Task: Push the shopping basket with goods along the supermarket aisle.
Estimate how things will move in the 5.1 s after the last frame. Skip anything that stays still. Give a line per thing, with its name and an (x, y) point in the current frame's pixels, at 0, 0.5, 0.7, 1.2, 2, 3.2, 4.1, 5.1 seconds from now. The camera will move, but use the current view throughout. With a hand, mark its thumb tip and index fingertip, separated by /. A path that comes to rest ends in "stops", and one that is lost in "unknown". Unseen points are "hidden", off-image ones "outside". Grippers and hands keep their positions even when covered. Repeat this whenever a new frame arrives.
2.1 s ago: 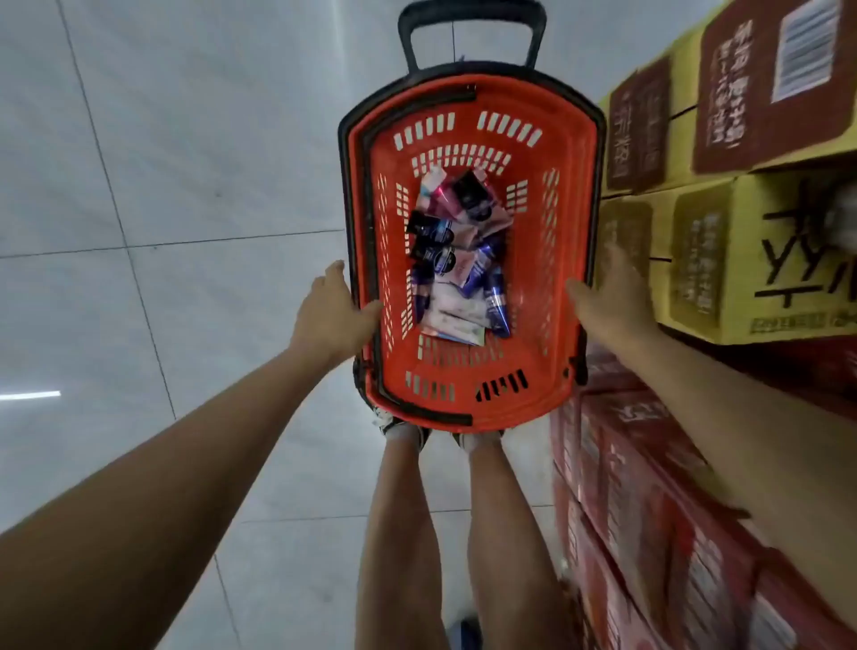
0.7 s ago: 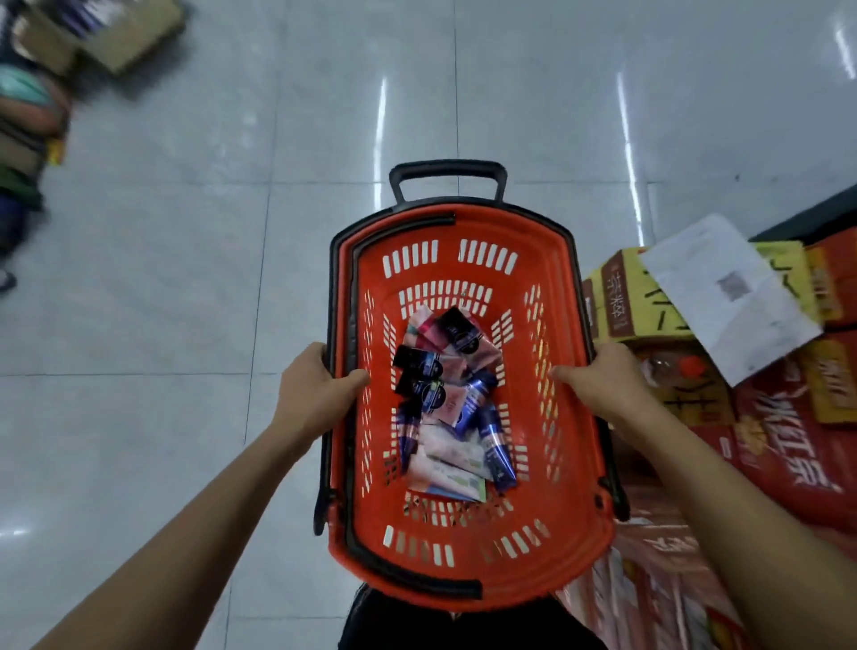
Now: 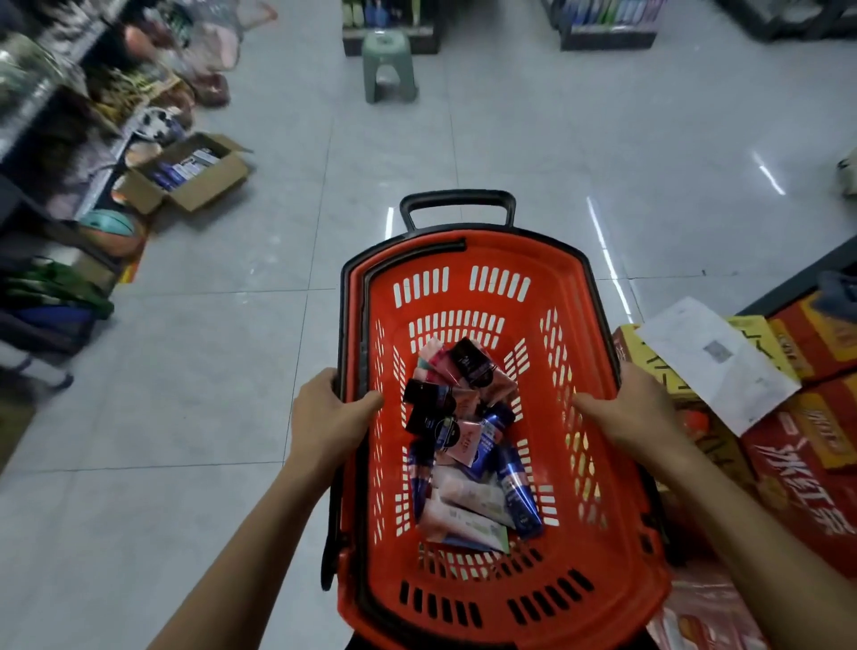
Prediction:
red shopping basket: (493, 440) (499, 360) (517, 297) (532, 185) (458, 75) outside outside outside
left hand: (385, 382)/(361, 377) (411, 304)/(389, 303) (430, 250)/(409, 252) (460, 149)/(441, 153) (401, 38)/(389, 43) outside outside outside
right hand: (567, 389)/(592, 374) (571, 328)/(598, 323) (576, 266)/(601, 262) (585, 159)/(605, 154) (505, 56)/(523, 59) outside outside outside

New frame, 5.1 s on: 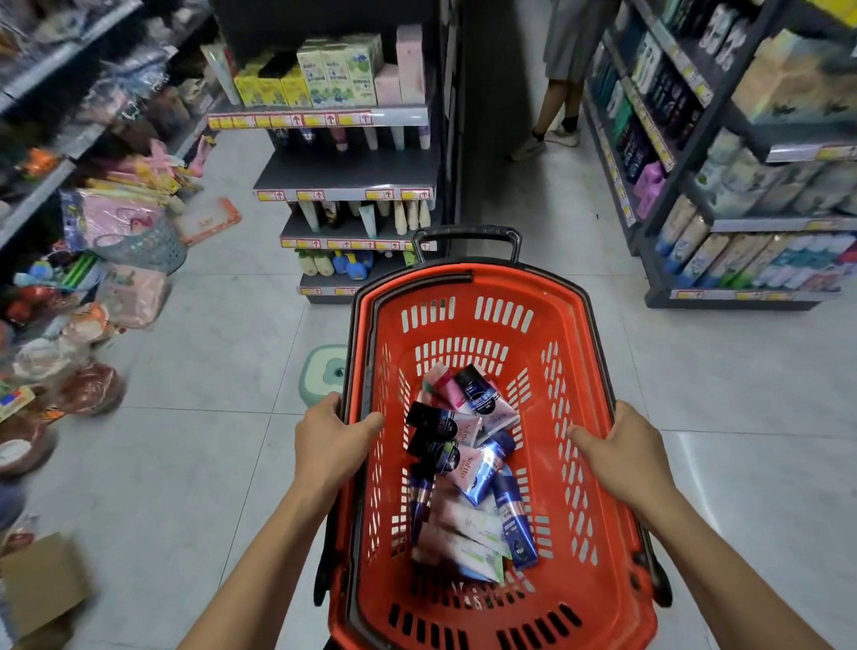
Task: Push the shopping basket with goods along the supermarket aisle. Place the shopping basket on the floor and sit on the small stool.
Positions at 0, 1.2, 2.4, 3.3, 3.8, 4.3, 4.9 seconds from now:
red shopping basket: (487, 458) (420, 226) (359, 185) (340, 242) (343, 284) stops
left hand: (382, 407)/(365, 405) (345, 197)/(336, 199) (298, 184)/(291, 197) (311, 250)/(306, 255) (337, 293)/(325, 296) (344, 304)/(335, 309) (342, 299)/(335, 305)
right hand: (568, 421)/(589, 415) (462, 183)/(476, 182) (360, 137)/(364, 131) (332, 207)/(339, 202) (346, 252)/(348, 253) (348, 264)/(345, 265) (349, 267)/(353, 258)

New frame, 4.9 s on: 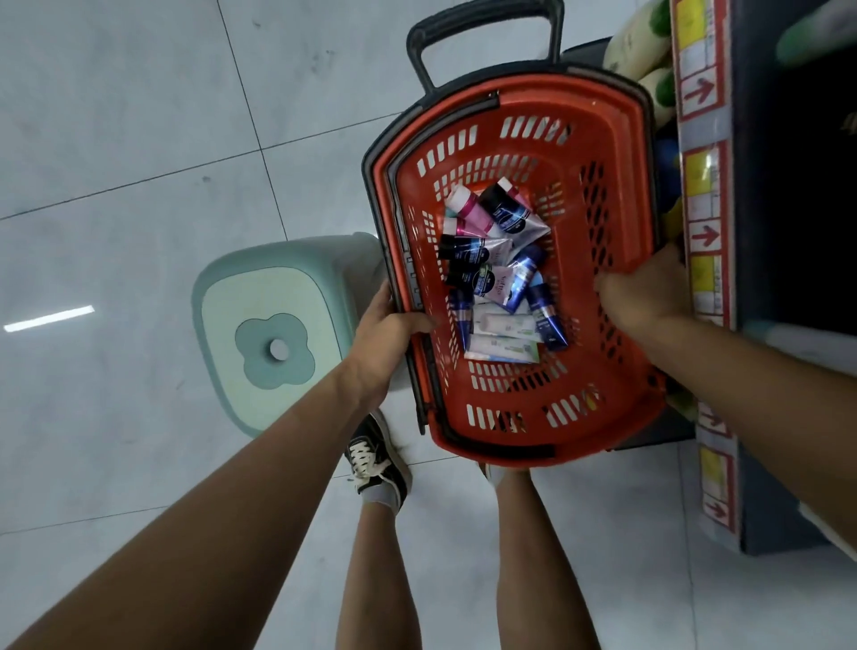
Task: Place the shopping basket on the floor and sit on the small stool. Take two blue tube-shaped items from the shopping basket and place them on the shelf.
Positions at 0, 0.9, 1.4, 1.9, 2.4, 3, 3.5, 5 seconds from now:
red shopping basket: (520, 268) (511, 294) stops

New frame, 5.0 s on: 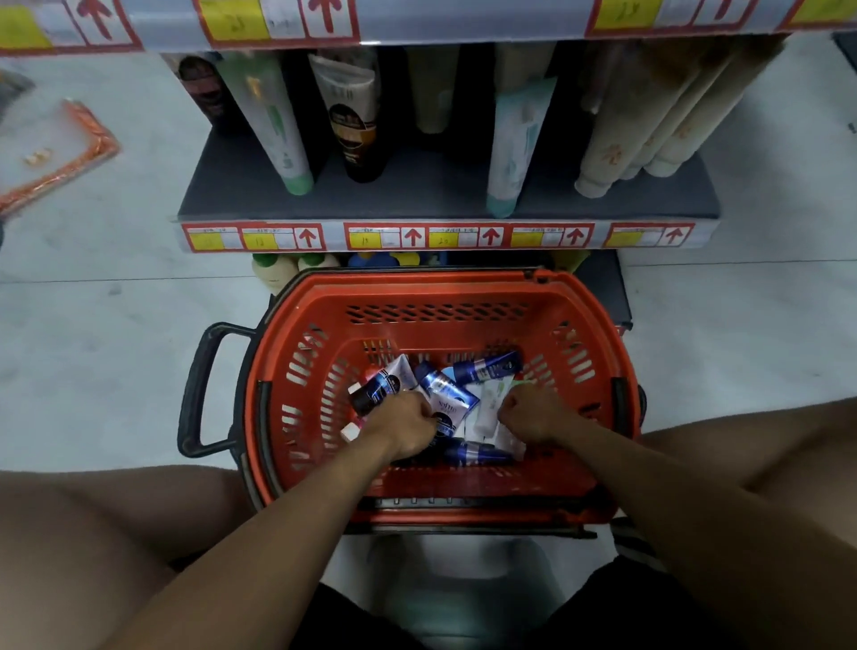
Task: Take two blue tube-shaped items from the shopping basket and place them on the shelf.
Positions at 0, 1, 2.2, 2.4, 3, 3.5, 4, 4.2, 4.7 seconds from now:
silver and black Softto tube with green label: (435, 429) (422, 421) (398, 371) (385, 355) (211, 184) outside outside outside outside
blue Nivea tube: (483, 367) (466, 366) (485, 345) (489, 338) (427, 210) outside outside outside outside
left hand: (429, 417)/(427, 429) (461, 436)/(431, 410) (429, 395)/(383, 383) (412, 382)/(369, 369) (304, 229)/(204, 194) outside outside outside outside
right hand: (504, 411)/(508, 423) (459, 361)/(470, 372) (452, 380)/(484, 361) (451, 382)/(487, 351) (362, 295)/(427, 229) outside outside outside outside

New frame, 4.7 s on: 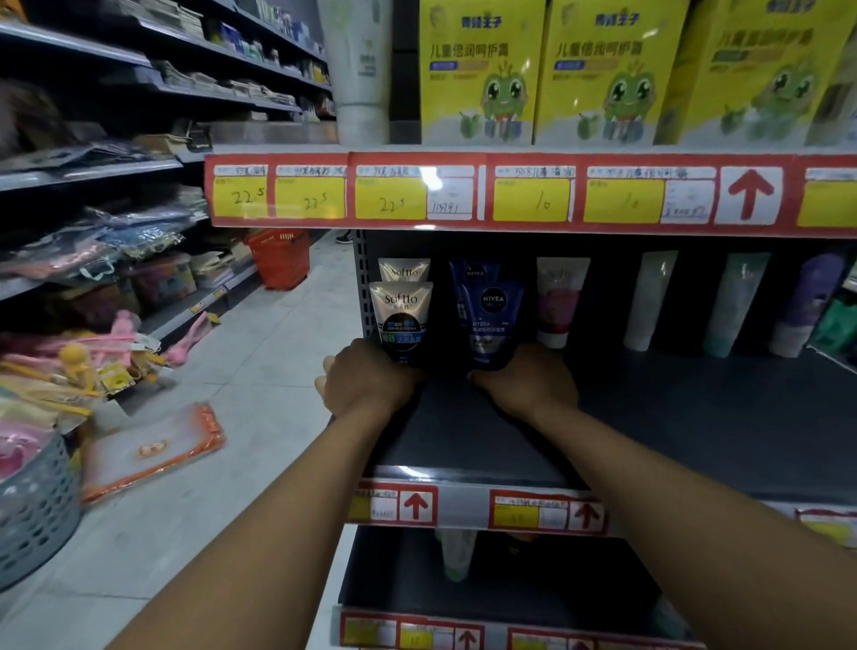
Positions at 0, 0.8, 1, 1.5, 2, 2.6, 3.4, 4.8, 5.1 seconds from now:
blue Nivea tube: (490, 322) (478, 307) stops
left hand: (427, 361)/(385, 362) (416, 337)/(389, 345) (413, 341)/(387, 345) (430, 351)/(385, 350) (431, 410)/(402, 386) (548, 500)/(515, 490) outside/(603, 648) outside outside
right hand: (461, 373)/(494, 364) (455, 353)/(481, 355) (460, 355)/(485, 355) (460, 369)/(479, 348) (520, 431)/(539, 404) (665, 552)/(651, 494) outside outside outside

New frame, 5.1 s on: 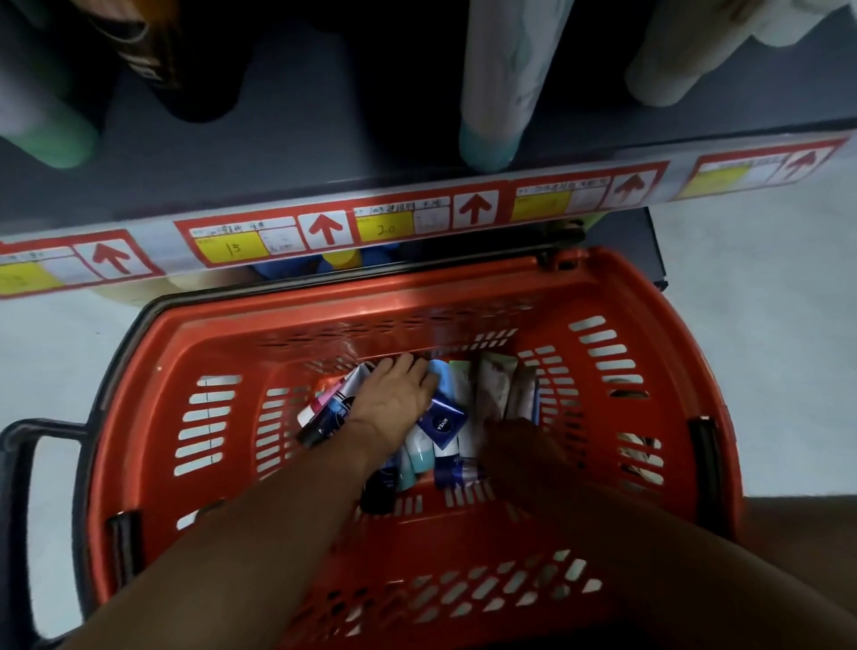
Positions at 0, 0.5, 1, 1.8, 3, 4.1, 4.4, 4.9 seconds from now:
silver and black Softto tube with blue label: (383, 480) (383, 480) (383, 476) (393, 446) (246, 563) hidden hidden hidden
blue Nivea tube: (466, 470) (472, 460) (483, 452) (471, 434) (444, 527) hidden hidden hidden
left hand: (399, 400)/(428, 367) (412, 399)/(433, 367) (421, 424)/(418, 422) (413, 470)/(385, 455) (314, 512)/(340, 496) unknown
right hand: (498, 462)/(495, 447) (477, 436)/(479, 407) (500, 433)/(494, 412) (487, 400)/(485, 393) (405, 559)/(397, 525) unknown

